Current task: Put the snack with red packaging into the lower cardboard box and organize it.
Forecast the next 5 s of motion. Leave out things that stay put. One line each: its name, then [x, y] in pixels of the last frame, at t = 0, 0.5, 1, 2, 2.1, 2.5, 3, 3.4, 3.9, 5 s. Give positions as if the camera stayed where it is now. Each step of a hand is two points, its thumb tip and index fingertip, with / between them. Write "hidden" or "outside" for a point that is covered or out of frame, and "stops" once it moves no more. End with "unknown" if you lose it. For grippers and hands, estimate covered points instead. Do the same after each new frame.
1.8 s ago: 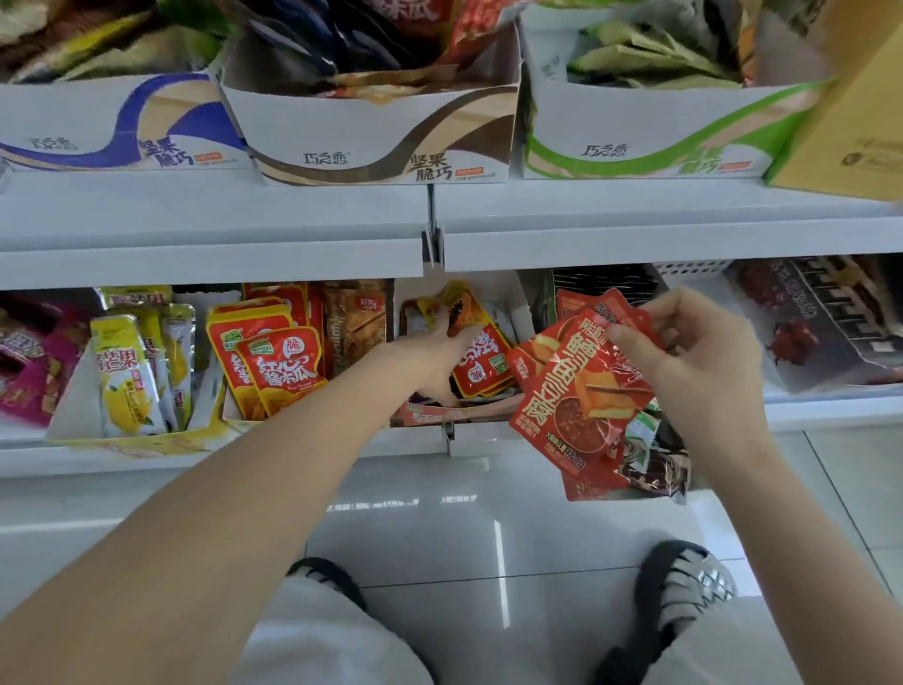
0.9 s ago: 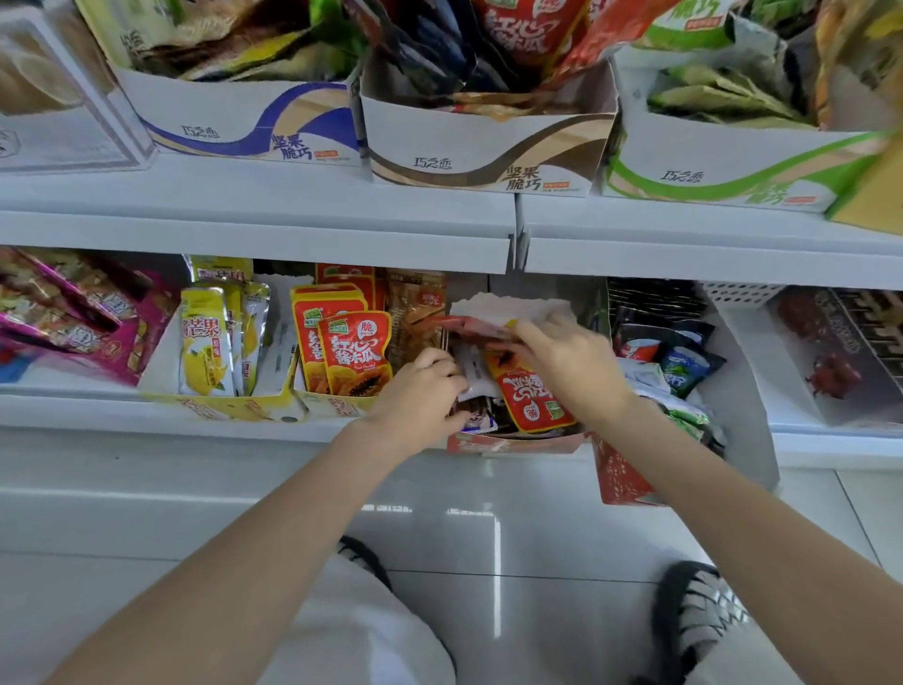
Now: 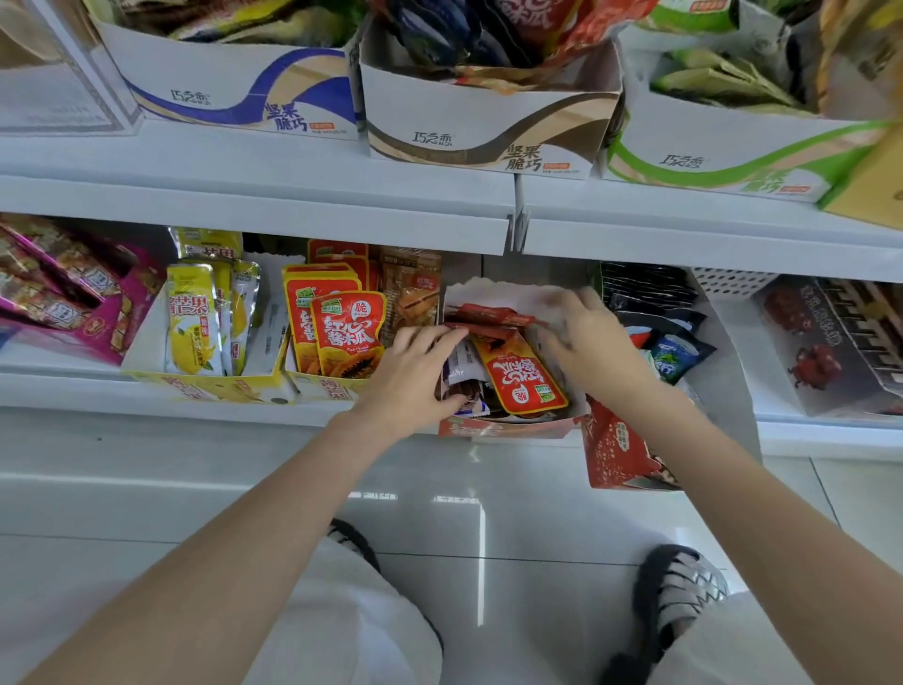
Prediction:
red and yellow papaya packet: [516, 374] [580, 363] [492, 356] [301, 327] [311, 323] [326, 335] [326, 335] [326, 335] [326, 335] hidden
red and yellow papaya packet: hidden [517, 378] [517, 378] [517, 378] [517, 378] [497, 362] [543, 348] [429, 359] [327, 311] [319, 318]
left hand: [469, 389]/[465, 316] [470, 387]/[475, 310] [339, 356]/[351, 301] [296, 344]/[281, 323] [298, 354]/[279, 328] [298, 362]/[277, 329] [333, 357]/[339, 314] [281, 356]/[331, 309] [251, 357]/[289, 312] [315, 311]/[314, 251]
right hand: [530, 327]/[544, 300] [579, 360]/[597, 303] [520, 320]/[503, 304] [340, 343]/[342, 340] [344, 338]/[349, 325] [477, 363]/[478, 354] [598, 318]/[566, 306] [438, 331]/[450, 304] [352, 290]/[353, 273] [336, 339]/[360, 285]

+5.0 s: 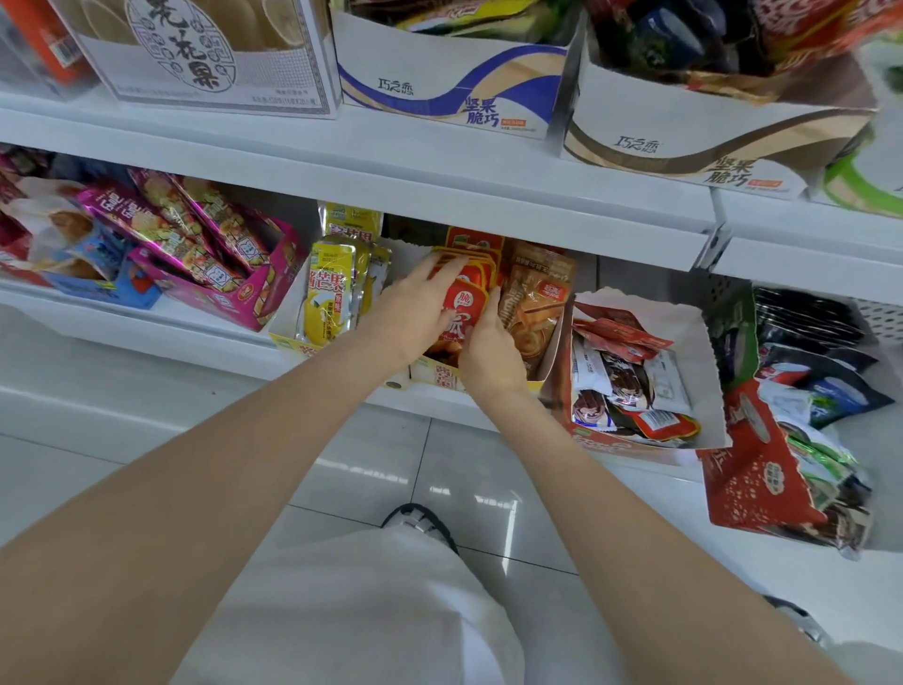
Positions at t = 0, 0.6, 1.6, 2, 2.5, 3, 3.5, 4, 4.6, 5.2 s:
white and brown chocolate packets: [591, 388] [591, 388] [591, 388] [591, 388] [591, 388] [606, 399] [607, 381] [608, 358] [753, 204] [564, 55]
white and brown chocolate packet: [626, 381] [626, 381] [626, 381] [626, 381] [626, 381] [685, 404] [716, 393] [786, 384] outside [797, 91]
left hand: [459, 304]/[464, 245] [456, 299]/[445, 247] [463, 306]/[425, 255] [519, 390]/[549, 339] [588, 387]/[599, 371] [615, 402]/[588, 372] [610, 382]/[590, 363] [591, 317]/[588, 336] [706, 177]/[705, 192] [502, 79]/[529, 117]
right hand: [469, 333]/[497, 282] [481, 343]/[480, 346] [558, 378]/[548, 368] [592, 412]/[609, 360] [592, 403]/[633, 367] [684, 392]/[688, 391] [715, 405]/[720, 398] [762, 392]/[783, 386] [899, 292]/[797, 262] [710, 138]/[686, 122]

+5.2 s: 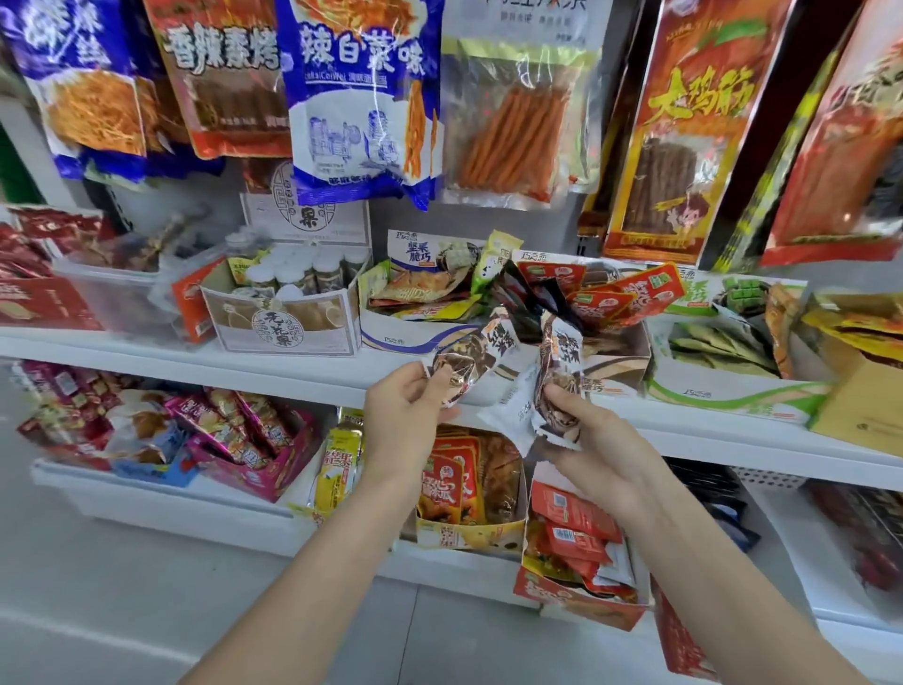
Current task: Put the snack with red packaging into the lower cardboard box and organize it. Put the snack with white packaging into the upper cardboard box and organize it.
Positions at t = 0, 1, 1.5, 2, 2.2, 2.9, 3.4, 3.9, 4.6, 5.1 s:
white and brown chocolate packets: [470, 359] [518, 267] [469, 250] [458, 241] [455, 270] hidden hidden hidden hidden hidden
white and brown chocolate packet: [559, 379] [526, 273] [482, 262] [462, 248] [459, 272] hidden hidden hidden [485, 290] [485, 290]
light green snack packet: hidden hidden [418, 304] [418, 304] [418, 304] [420, 314] [417, 295] [468, 263] [590, 521] [594, 564]
yellow mango snack packet: [494, 261] [494, 261] [494, 261] [494, 261] [494, 261] [487, 279] [463, 272] [499, 230] [656, 498] [606, 511]
left hand: [444, 368]/[455, 387] [438, 325]/[412, 304] [410, 314]/[397, 315] [394, 305]/[383, 306] [403, 311]/[390, 319] [393, 321]/[383, 311] [386, 335]/[372, 325] [425, 265]/[422, 264] [552, 472]/[548, 470] [580, 513]/[581, 513]
right hand: [538, 390]/[528, 384] [515, 289]/[532, 285] [469, 269]/[487, 243] [465, 268]/[471, 228] [477, 297]/[470, 256] [478, 303]/[463, 272] [461, 267]/[449, 267] [506, 230]/[501, 232] [684, 447]/[654, 450] [596, 548]/[594, 534]

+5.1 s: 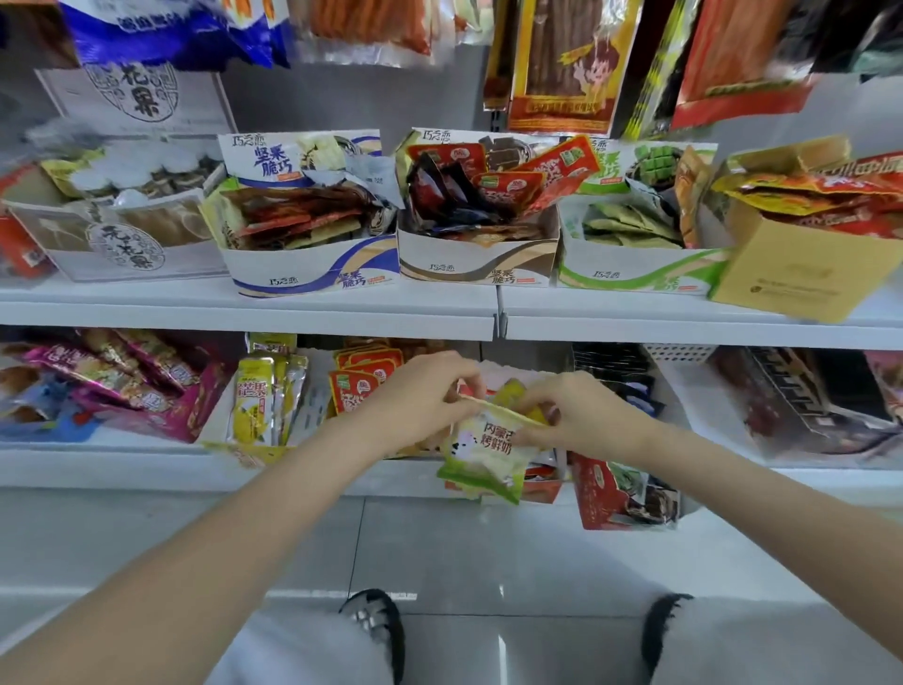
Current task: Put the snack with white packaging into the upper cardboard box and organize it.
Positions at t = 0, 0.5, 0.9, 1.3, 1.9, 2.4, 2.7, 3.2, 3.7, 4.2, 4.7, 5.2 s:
light green snack packet: [488, 449] [692, 387] [788, 311] [632, 203] [585, 201] stops
yellow mango snack packet: [514, 400] [623, 393] [604, 310] [528, 322] [465, 340] [258, 391] [232, 402] [252, 398] stops
white and blue chocolate packet: [309, 413] [309, 413] [309, 413] [309, 413] [309, 413] [309, 413] [309, 413] [309, 413] [309, 413] [312, 401] [308, 397] [503, 354]
left hand: [486, 405]/[485, 405] [665, 379]/[642, 367] [599, 285]/[596, 286] [509, 301]/[518, 296] [457, 364]/[460, 358] [223, 482]/[226, 450] [212, 482]/[203, 446] [214, 456]/[214, 430] [244, 486]/[260, 431] [239, 490]/[259, 427] [246, 458]/[262, 419] [452, 353]/[448, 339]
right hand: [501, 435]/[502, 423] [700, 358]/[706, 354] [815, 280]/[830, 258] [628, 244]/[633, 210] [476, 278]/[465, 328] [285, 376]/[250, 356] [247, 376]/[226, 340] [306, 382]/[284, 381] [277, 409]/[265, 377] [303, 431]/[300, 422] [310, 390]/[306, 370] [535, 360]/[533, 349]

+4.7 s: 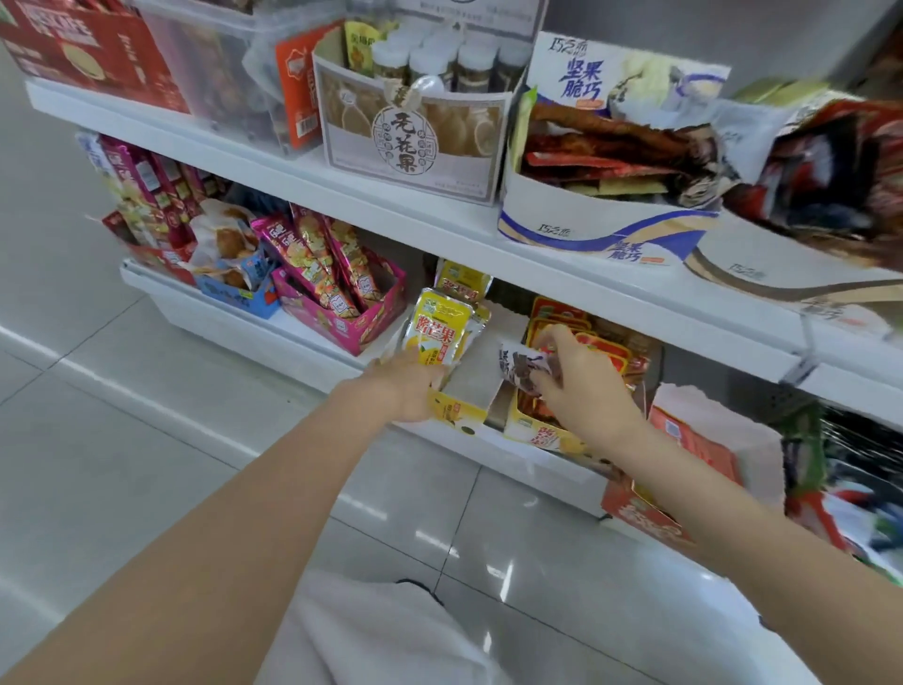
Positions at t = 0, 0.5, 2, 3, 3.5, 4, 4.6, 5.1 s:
bunch of red snack packets: [694, 445] [694, 445] [694, 445] [699, 434] [862, 472] outside [891, 613] outside
white and blue chocolate packet: [525, 367] [893, 433] [590, 181] stops
left hand: [431, 402]/[447, 364] [812, 405]/[802, 382] [602, 343]/[620, 306] [657, 520]/[654, 494] [759, 499]/[756, 457] outside [828, 649]/[841, 570] [703, 452]/[695, 448]
right hand: [532, 362]/[530, 336] outside [809, 381]/[770, 367] [718, 433]/[729, 408] [900, 463]/[902, 463] outside outside outside

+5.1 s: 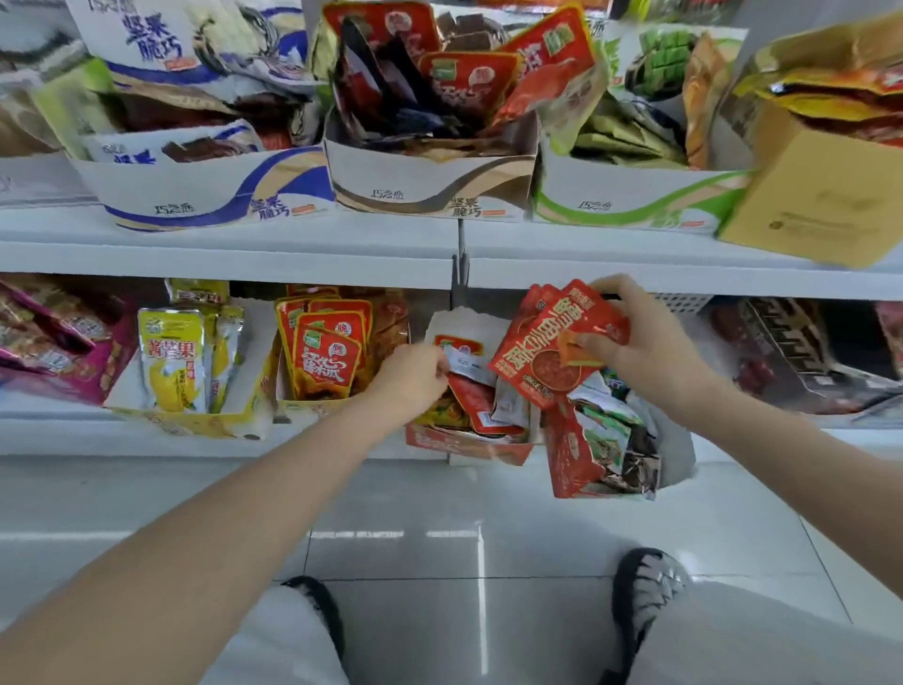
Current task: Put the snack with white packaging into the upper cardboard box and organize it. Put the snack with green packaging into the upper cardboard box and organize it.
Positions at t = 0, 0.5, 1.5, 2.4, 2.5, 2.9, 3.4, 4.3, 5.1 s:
bunch of red snack packets: [556, 343] [539, 342] [465, 348] [461, 383] stops
white and brown chocolate packet: [470, 366] [470, 366] [463, 358] [539, 333] [544, 340] [397, 303] [386, 310] [332, 301] [517, 165]
white chocolate bar packet: [511, 404] [511, 404] [511, 404] [554, 335] [564, 338] [635, 251] [493, 240] [458, 282] [531, 145]
left hand: [444, 372]/[447, 369] [457, 383]/[464, 380] [424, 390]/[435, 375] [474, 328]/[471, 331] [493, 312]/[499, 331] [351, 289]/[352, 266] [345, 298]/[357, 289] [308, 284]/[329, 270] [298, 164]/[331, 146]
right hand: [572, 336]/[578, 298] [552, 344]/[550, 317] [484, 366]/[489, 361] [597, 326]/[596, 327] [621, 327]/[612, 326] [658, 205]/[662, 217] [499, 246]/[496, 208] [461, 295]/[467, 223] [540, 139]/[561, 136]

